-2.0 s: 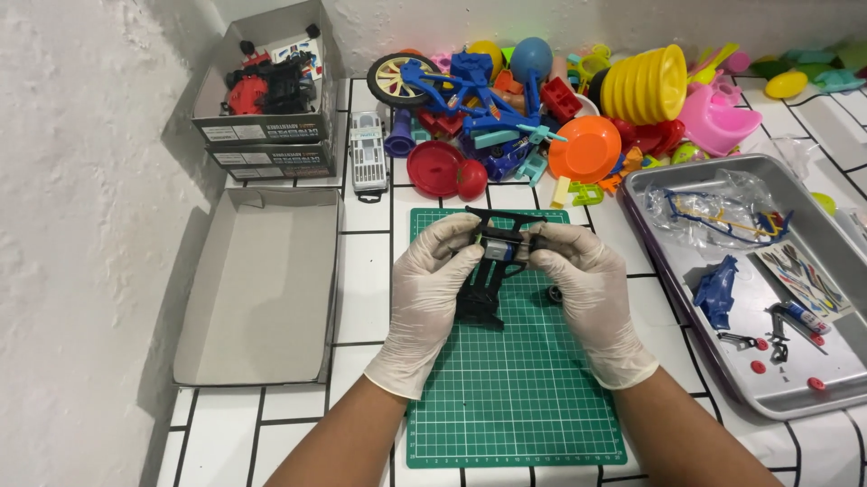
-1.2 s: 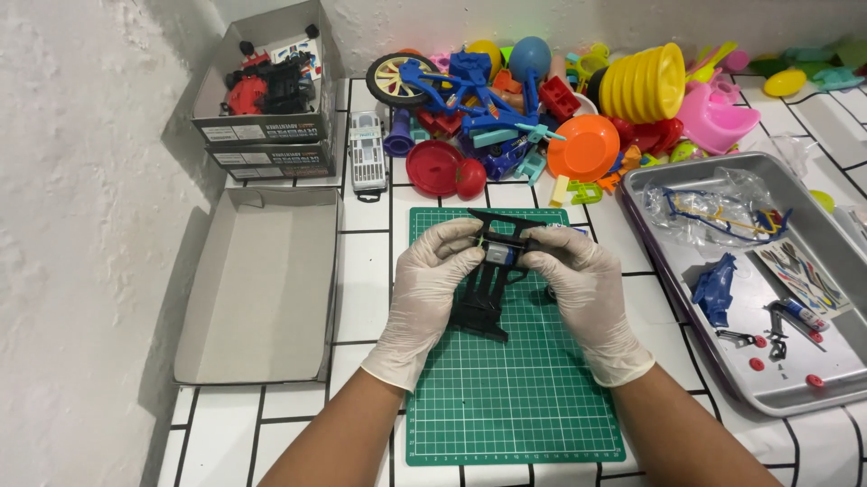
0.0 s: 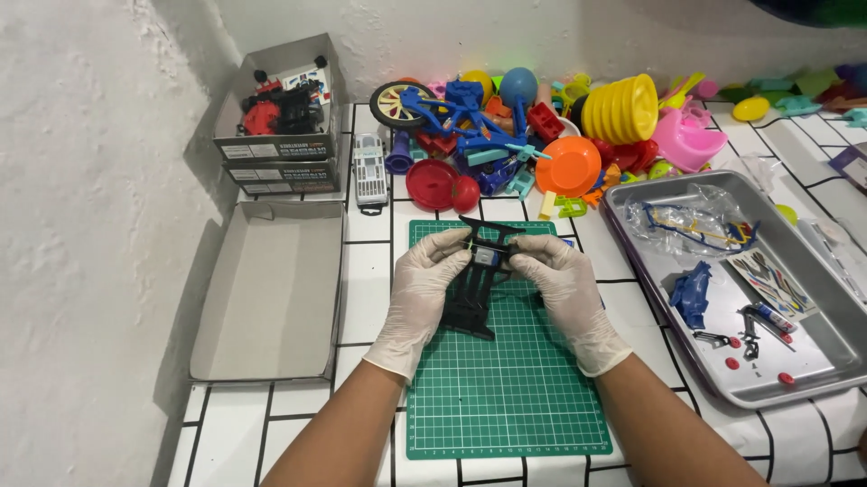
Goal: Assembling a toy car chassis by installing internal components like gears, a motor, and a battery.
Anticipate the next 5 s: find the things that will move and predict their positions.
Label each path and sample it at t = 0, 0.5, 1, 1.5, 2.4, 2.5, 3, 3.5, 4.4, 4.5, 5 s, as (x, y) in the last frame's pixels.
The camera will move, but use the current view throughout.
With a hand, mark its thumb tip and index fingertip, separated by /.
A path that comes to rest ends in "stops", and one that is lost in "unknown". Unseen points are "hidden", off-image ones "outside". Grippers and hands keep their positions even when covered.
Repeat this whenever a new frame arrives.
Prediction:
black toy car chassis: (478, 277) (476, 299) (502, 292) (494, 206) (430, 237) (427, 237) (449, 244) (452, 248) stops
small black wheel: (538, 300) (538, 300) (538, 300) (538, 300) (538, 300) (547, 285) (503, 268) (496, 270) stops
left hand: (477, 251)/(469, 226) (488, 275)/(485, 246) (492, 295)/(495, 266) (531, 278)/(502, 220) (448, 228)/(447, 215) (444, 228)/(443, 216) (472, 240)/(464, 229) (483, 240)/(480, 234) stops
right hand: (507, 260)/(511, 241) (517, 264)/(508, 245) (525, 251)/(515, 252) (530, 245)/(526, 233) (538, 274)/(531, 262) (534, 309)/(530, 279) (501, 281)/(500, 248) (496, 280)/(491, 255) (494, 284)/(491, 263) (496, 284)/(493, 265) (503, 271)/(495, 257)

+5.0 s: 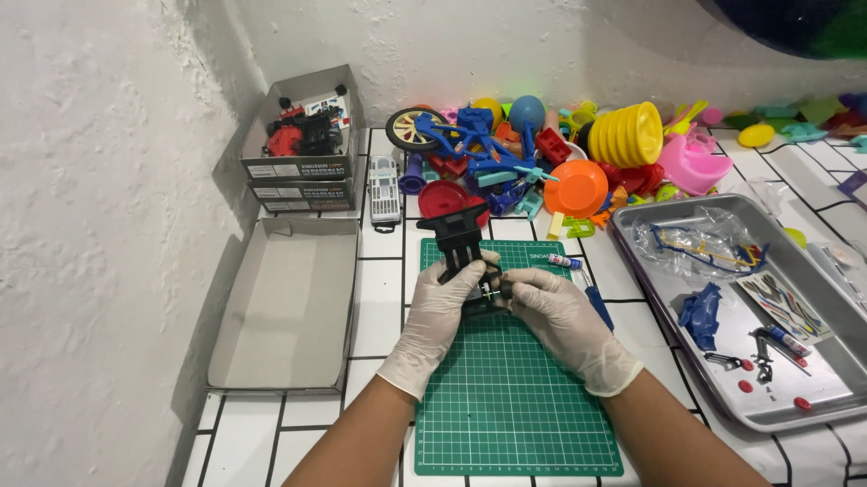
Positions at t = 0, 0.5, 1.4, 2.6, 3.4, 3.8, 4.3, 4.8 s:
black toy car chassis: (465, 261) (472, 267) (467, 265) (466, 271) (470, 274) (458, 267) (485, 277) (499, 285)
small black wheel: (505, 289) (509, 300) (506, 294) (501, 296) (505, 301) (494, 283) (520, 302) (528, 315)
blue and white AA battery: (565, 261) (565, 261) (565, 261) (565, 261) (565, 261) (565, 261) (573, 239) (517, 273)
left hand: (493, 254)/(491, 249) (500, 262)/(498, 255) (495, 258)/(494, 253) (486, 269)/(478, 260) (492, 273)/(484, 263) (462, 250)/(464, 248) (475, 256)/(495, 250) (493, 271)/(500, 265)
right hand: (509, 285)/(501, 272) (508, 290)/(484, 293) (508, 287)/(492, 292) (500, 300)/(494, 286) (514, 290)/(505, 298) (586, 260)/(577, 238) (563, 249)/(571, 229) (510, 277)/(525, 254)

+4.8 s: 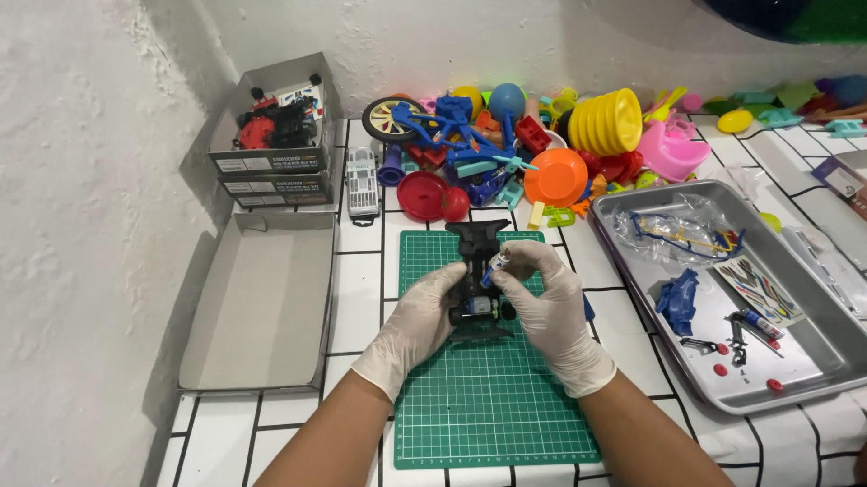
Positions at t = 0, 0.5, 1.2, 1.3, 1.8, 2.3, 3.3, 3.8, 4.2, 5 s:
black toy car chassis: (478, 280) (478, 281) (476, 283) (476, 283) (471, 281) (467, 284) (475, 302) (475, 302) (471, 292) (464, 286)
small black wheel: (508, 310) (507, 311) (506, 311) (506, 312) (500, 309) (495, 312) (495, 346) (497, 345) (496, 329) (495, 317)
blue and white AA battery: (494, 268) (495, 265) (505, 267) (500, 267) (517, 260) (530, 270) hidden hidden (556, 261) (515, 262)
left hand: (472, 266)/(479, 259) (467, 265)/(475, 261) (468, 264)/(473, 261) (469, 265)/(472, 260) (471, 259)/(477, 256) (466, 258)/(469, 261) (499, 283)/(496, 283) (498, 282)/(494, 285) (471, 266)/(479, 274) (459, 260)/(467, 267)
right hand: (488, 272)/(502, 248) (491, 270)/(504, 247) (495, 271)/(503, 256) (491, 275)/(498, 252) (506, 264)/(516, 240) (528, 269)/(511, 241) (492, 283)/(492, 266) (490, 286)/(490, 268) (543, 280)/(540, 231) (505, 286)/(512, 226)

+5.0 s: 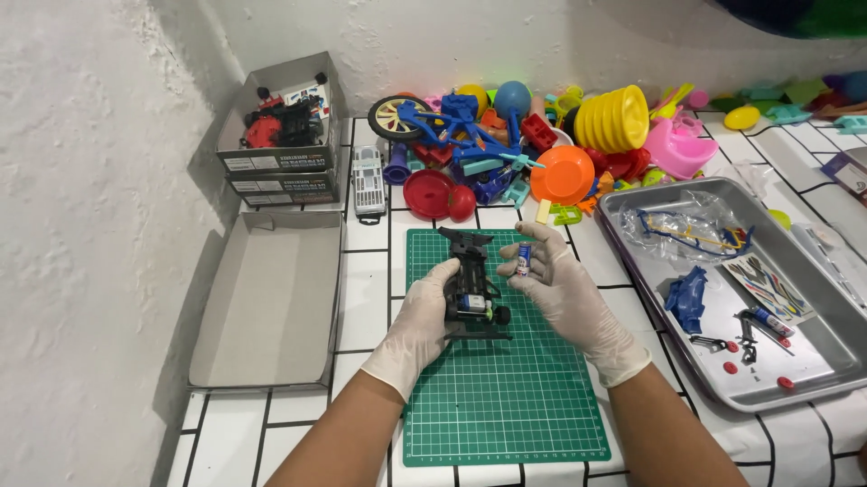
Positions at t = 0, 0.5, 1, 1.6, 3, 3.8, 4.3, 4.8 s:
small black wheel: (503, 315) (505, 317) hidden hidden hidden hidden hidden (522, 307)
blue and white AA battery: (523, 260) (492, 274) (473, 279) (473, 272) (481, 269) (482, 267) (476, 265) (474, 264)
left hand: (467, 258)/(475, 266) (472, 258)/(479, 270) (472, 257)/(478, 265) (476, 254)/(484, 263) (494, 271)/(503, 253) (497, 266)/(509, 253) (482, 265)/(502, 243) (480, 264)/(501, 241)
right hand: (513, 284)/(519, 224) (495, 286)/(484, 251) (475, 296)/(470, 275) (480, 288)/(487, 258) (489, 288)/(492, 283) (488, 286)/(491, 282) (504, 285)/(491, 271) (490, 312)/(487, 286)

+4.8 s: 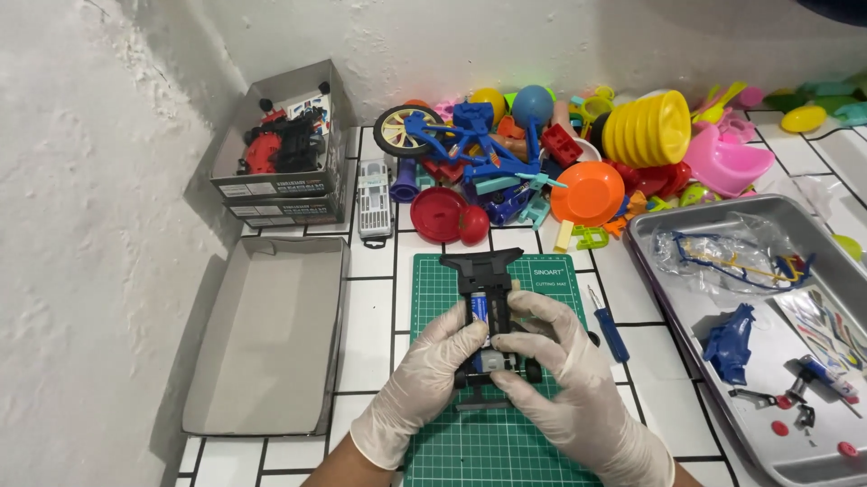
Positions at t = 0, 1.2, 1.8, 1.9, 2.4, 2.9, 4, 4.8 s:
black toy car chassis: (488, 329) (500, 346) (496, 339) (495, 337) (495, 338) (496, 337) (493, 333) (493, 326)
blue and white AA battery: (480, 317) (495, 332) (493, 322) (493, 321) (492, 321) (493, 319) (489, 316) (487, 314)
right hand: (496, 371)/(494, 342) (504, 350)/(503, 322) (506, 343)/(503, 326) (506, 342)/(504, 323) (508, 344)/(503, 328) (509, 340)/(505, 322) (504, 338)/(500, 323) (498, 332)/(494, 328)

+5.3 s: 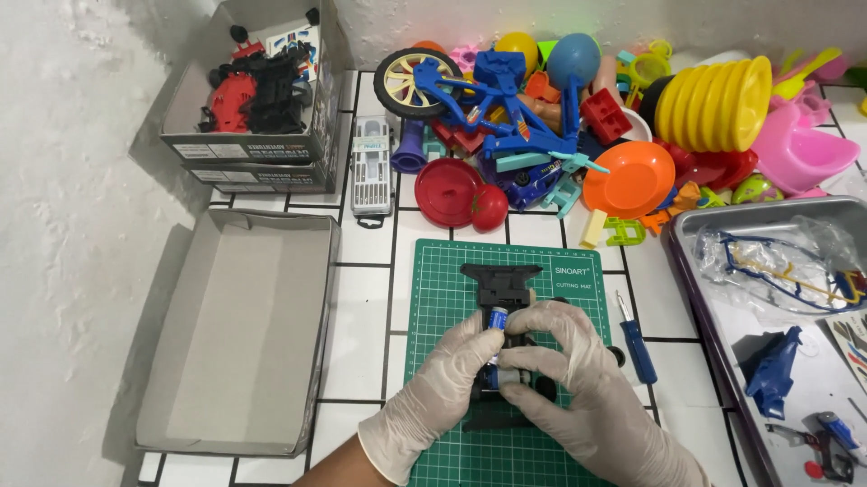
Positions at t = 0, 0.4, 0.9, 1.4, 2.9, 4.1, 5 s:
blue and white AA battery: (496, 334) (506, 333) (514, 334) (524, 328) (537, 343) (512, 329) (512, 326)
left hand: (501, 331)/(527, 301) (510, 331)/(542, 308) (515, 332)/(542, 300) (509, 322)/(545, 307) (507, 319)/(550, 312) (505, 317)/(532, 309) (508, 317)/(536, 322)
right hand: (504, 384)/(496, 367) (509, 376)/(509, 362) (515, 362)/(527, 348) (553, 346)/(527, 330) (538, 358)/(548, 312) (521, 354)/(519, 335) (523, 347)/(522, 342)

